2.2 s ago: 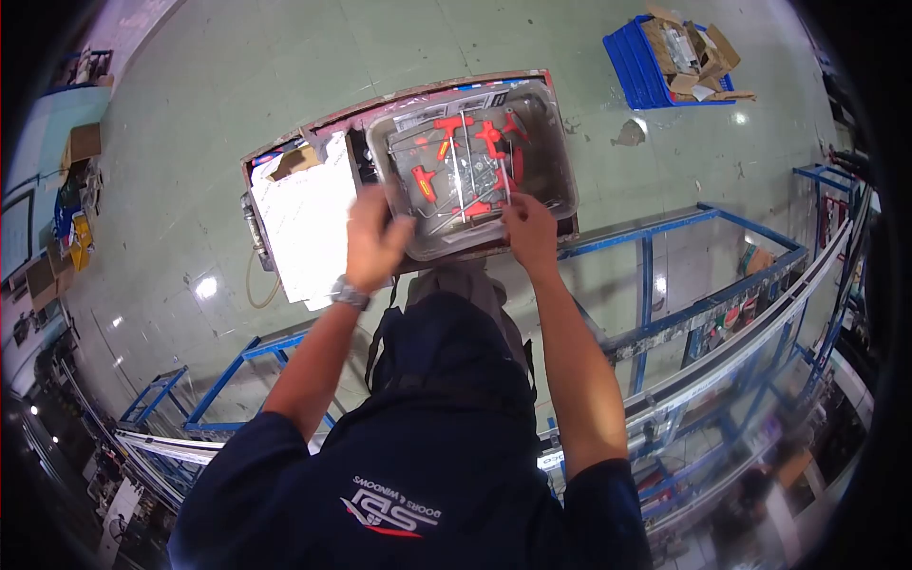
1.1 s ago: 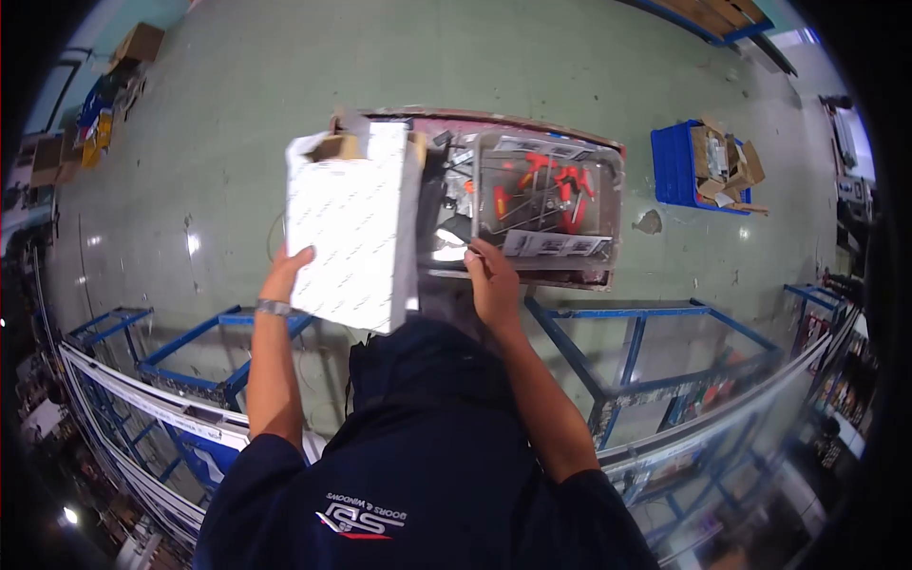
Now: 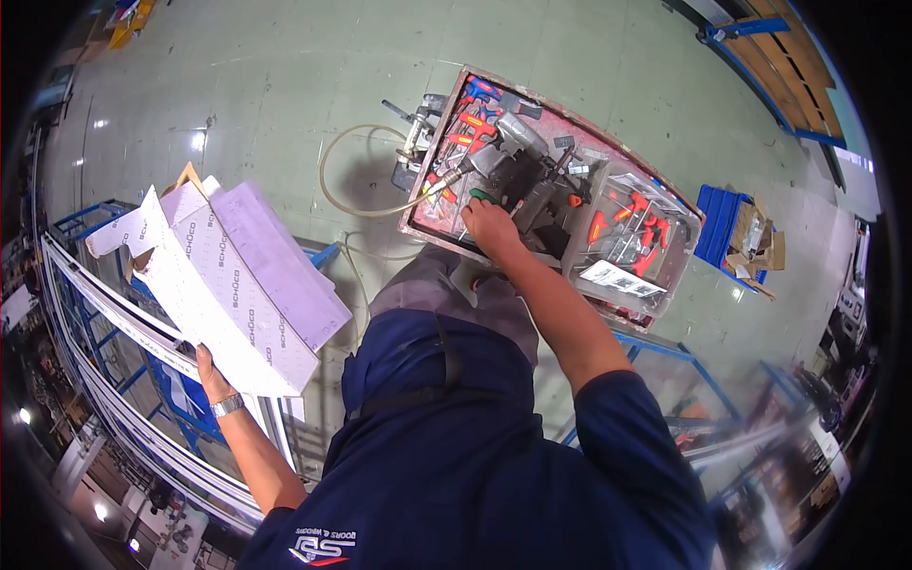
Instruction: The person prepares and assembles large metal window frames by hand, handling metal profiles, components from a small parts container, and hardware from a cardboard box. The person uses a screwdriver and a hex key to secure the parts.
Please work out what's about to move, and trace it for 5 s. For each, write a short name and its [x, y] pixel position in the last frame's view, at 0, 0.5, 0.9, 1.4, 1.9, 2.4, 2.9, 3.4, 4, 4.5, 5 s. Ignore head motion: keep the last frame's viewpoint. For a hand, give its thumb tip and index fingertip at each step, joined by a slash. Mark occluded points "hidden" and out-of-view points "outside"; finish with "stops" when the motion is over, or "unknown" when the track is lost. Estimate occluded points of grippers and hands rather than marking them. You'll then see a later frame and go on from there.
open white Schüco box with torn flaps: [221, 292] [412, 173] [538, 217] hidden hidden hidden hidden hidden [605, 429] [534, 219] [545, 209]
stack of white paper sheets: [285, 264] [526, 200] [572, 262] hidden hidden hidden hidden hidden hidden [505, 273] [469, 123]
green-handled screwdriver: [482, 197] [560, 257] [567, 400] [530, 464] [526, 460] [537, 461] [544, 454] [538, 464] [570, 451] [629, 264] [628, 256]
left hand: [196, 346]/[207, 325] [355, 210]/[368, 181] [521, 219]/[533, 175] [556, 520]/[552, 517] [536, 510]/[535, 500] [536, 510]/[542, 503] [542, 504]/[546, 500] [539, 517]/[545, 515] [563, 451]/[575, 440] [485, 189]/[454, 153] [470, 224]/[460, 177]
right hand: [471, 222]/[471, 220] [588, 249]/[586, 237] [614, 427]/[617, 417] [531, 516]/[535, 517] [528, 518]/[522, 511] [539, 514]/[533, 509] [535, 509]/[533, 510] [534, 513]/[536, 512] [581, 502]/[581, 499] [635, 312]/[631, 301] [525, 267]/[545, 238]

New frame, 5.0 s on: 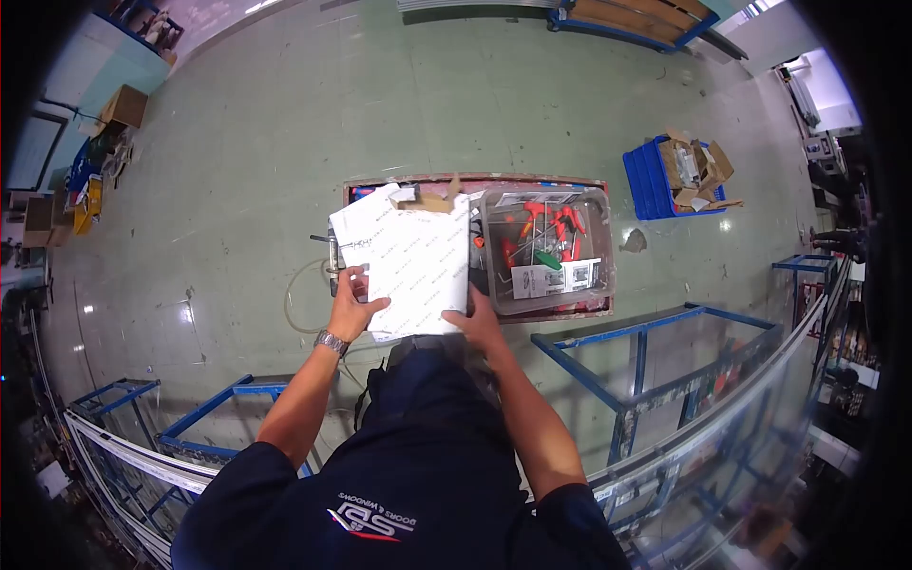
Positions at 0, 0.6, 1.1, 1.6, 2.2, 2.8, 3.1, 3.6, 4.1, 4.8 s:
open white Schüco box with torn flaps: [419, 264] [531, 373] outside outside [351, 566] [344, 552] [340, 545] outside [186, 541] [111, 402]
stack of white paper sheets: [356, 228] [409, 254] [433, 261] stops
open white Schüco box: hidden hidden hidden [505, 272] [505, 272] [514, 277] [518, 280] [449, 512] outside [156, 504]
left hand: [386, 302]/[366, 271] [379, 277]/[368, 261] [384, 252]/[374, 220] [398, 383]/[415, 369] [465, 305]/[480, 293] unknown
right hand: [444, 315]/[456, 285] [513, 412]/[537, 396] outside outside/[368, 567] [322, 535]/[314, 533] unknown

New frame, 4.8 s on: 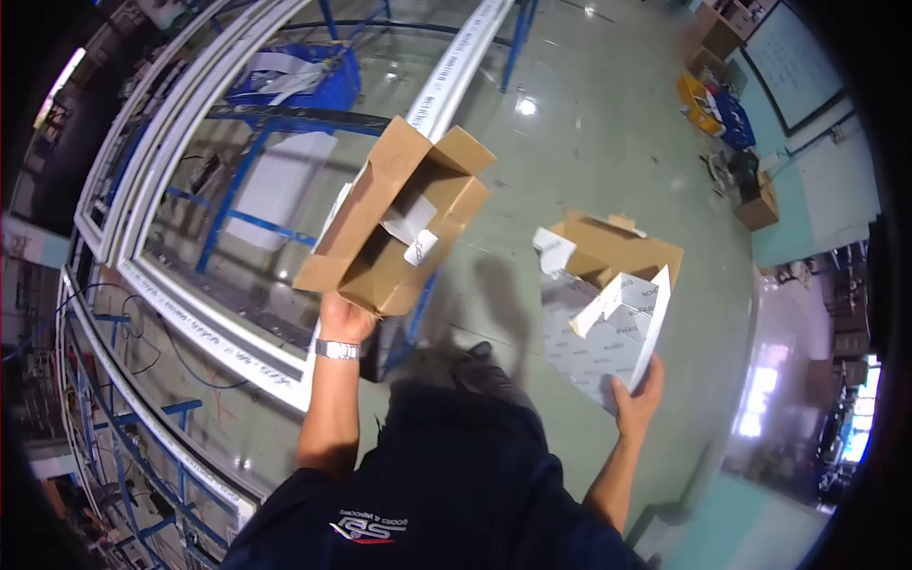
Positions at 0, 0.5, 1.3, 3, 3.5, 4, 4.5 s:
open white Schüco box with torn flaps: [606, 306] [658, 242] [543, 28] hidden hidden hidden hidden
open white Schüco box: [395, 221] [536, 132] hidden hidden hidden hidden hidden
left hand: [336, 261]/[359, 249] [456, 151]/[482, 151] [498, 16]/[486, 15] [631, 183]/[629, 194] [621, 316]/[614, 327] [659, 345]/[656, 343] [668, 465]/[666, 459]
right hand: [610, 382]/[644, 350] [654, 319]/[690, 301] [585, 28]/[582, 32] [411, 52]/[402, 68] [501, 217]/[479, 226] [582, 495]/[561, 507] [527, 548]/[526, 532]

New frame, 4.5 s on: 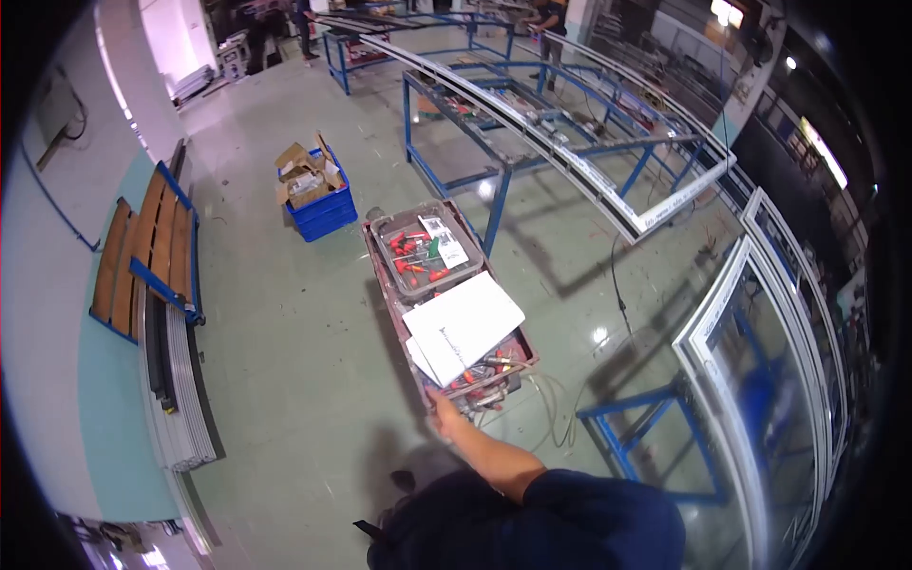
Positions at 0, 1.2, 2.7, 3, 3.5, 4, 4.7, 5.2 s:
red metal tool cart: [449, 306] [421, 259] stops
grey plastic tub of hex keys: [426, 249] [392, 186] hidden hidden hidden hidden hidden hidden
folded printed instruction sheet: [443, 241] [407, 177] hidden hidden hidden hidden hidden hidden
stack of white paper sheets: [463, 326] [411, 246] hidden hidden hidden hidden hidden hidden
closed white Schüco box: hidden hidden [297, 186] [297, 186] [302, 182] [298, 165] [290, 170] [292, 175]
left hand: [344, 557]/[348, 558] [219, 329]/[222, 336] [258, 175]/[257, 181] [255, 185]/[257, 191] [255, 185]/[256, 189] [275, 163]/[277, 163] [295, 167]/[291, 166] [294, 171]/[290, 171]
right hand: [425, 385]/[429, 396] [375, 293]/[380, 307] [267, 159]/[273, 157] [280, 170]/[290, 162] [292, 172]/[302, 166] [292, 154]/[300, 151] [283, 152]/[294, 157] [286, 155]/[295, 166]

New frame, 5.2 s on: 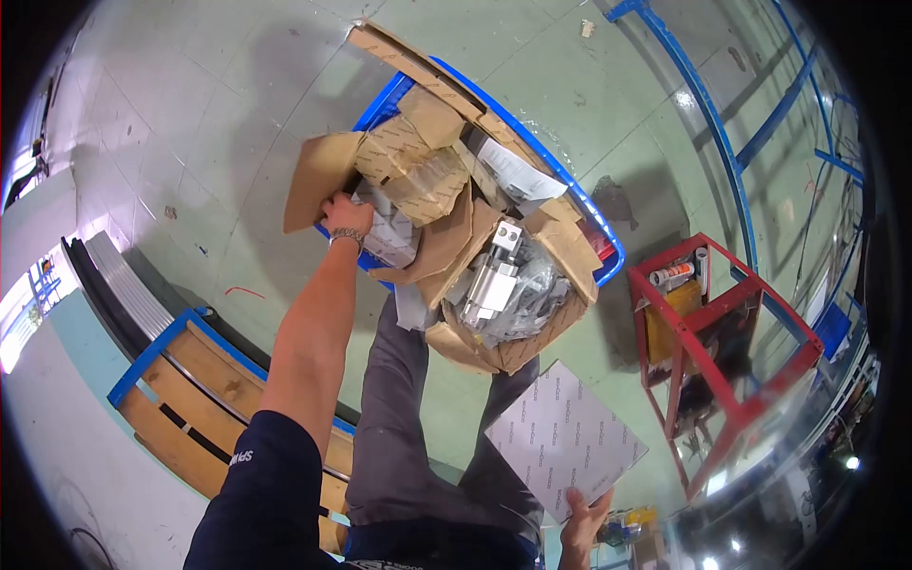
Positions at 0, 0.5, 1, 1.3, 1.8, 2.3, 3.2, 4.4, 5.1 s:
red metal tool cart: [717, 349] [717, 349] [717, 349] [717, 349] [717, 349] [717, 349] [717, 349] [699, 357] [689, 356]
folded printed instruction sheet: hidden hidden [784, 407] [784, 407] [784, 407] [784, 407] [784, 407] [788, 404] [783, 388]
stack of white paper sheets: hidden hidden [751, 462] [751, 462] [751, 462] [751, 462] [751, 462] [764, 452] [760, 444]
closed white Schüco box: [566, 440] [562, 453] [598, 549] [671, 550] [731, 497] [724, 495] [724, 495] [724, 471] [715, 460]
closed white Schüco box with round logo: [385, 228] [383, 228] [297, 348] outside [750, 527] [750, 492] [761, 443] [759, 436] [751, 421]
left hand: [368, 200]/[344, 195] [374, 220]/[341, 203] [254, 432]/[216, 369] outside outside/[771, 554] [751, 530]/[765, 508] [649, 478]/[642, 455] [745, 438]/[742, 405] [747, 399]/[731, 384]
right hand: [573, 492]/[598, 470] [571, 512]/[590, 485] outside outside [720, 515]/[719, 507] [732, 525]/[733, 506] [693, 520]/[689, 510] [701, 489]/[692, 486] [698, 486]/[690, 484]

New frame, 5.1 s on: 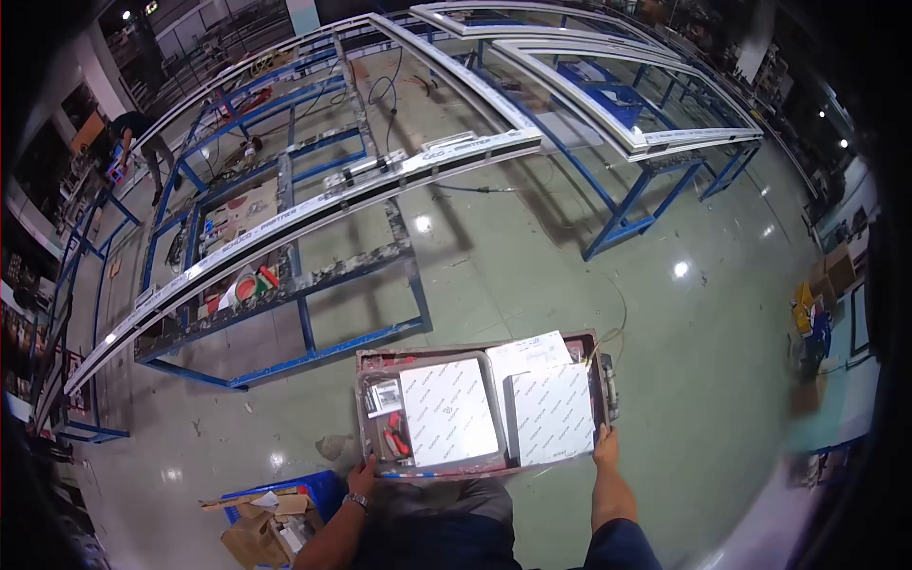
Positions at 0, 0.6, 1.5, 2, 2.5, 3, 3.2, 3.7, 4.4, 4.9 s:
red metal tool cart: [482, 406] [512, 373] [522, 315] [488, 261] [419, 237] stops
grey plastic tub of hex keys: [428, 416] [468, 360] [502, 257] [472, 196] hidden hidden hidden hidden hidden hidden
folded printed instruction sheet: [383, 398] [437, 329] [496, 218] hidden hidden hidden hidden hidden hidden hidden
stack of white paper sheets: [527, 356] [568, 340] [590, 293] [536, 206] [517, 166] [517, 166] [517, 166] hidden hidden hidden
closed white Schüco box: [551, 415] [570, 399] [558, 366] [497, 282] [431, 222] [431, 222] [431, 222] [431, 222] hidden hidden
closed white Schüco box with round logo: [449, 412] [484, 362] [512, 275] [474, 209] [423, 142] stops
left hand: [370, 455]/[372, 460] [400, 376]/[396, 375] [446, 260]/[442, 252] [459, 261]/[439, 268] [489, 270]/[452, 280] [537, 213]/[510, 196] [554, 148]/[535, 133] [492, 112]/[473, 92] [483, 100]/[464, 81] [439, 68]/[423, 55]
right hand: [602, 424]/[608, 425] [608, 430]/[604, 441] [566, 409]/[564, 411] [490, 310]/[491, 325] [599, 332]/[593, 338] [685, 307]/[680, 314] [664, 289]/[659, 295] [610, 126]/[613, 111] [592, 123]/[598, 112] [564, 70]/[569, 58]

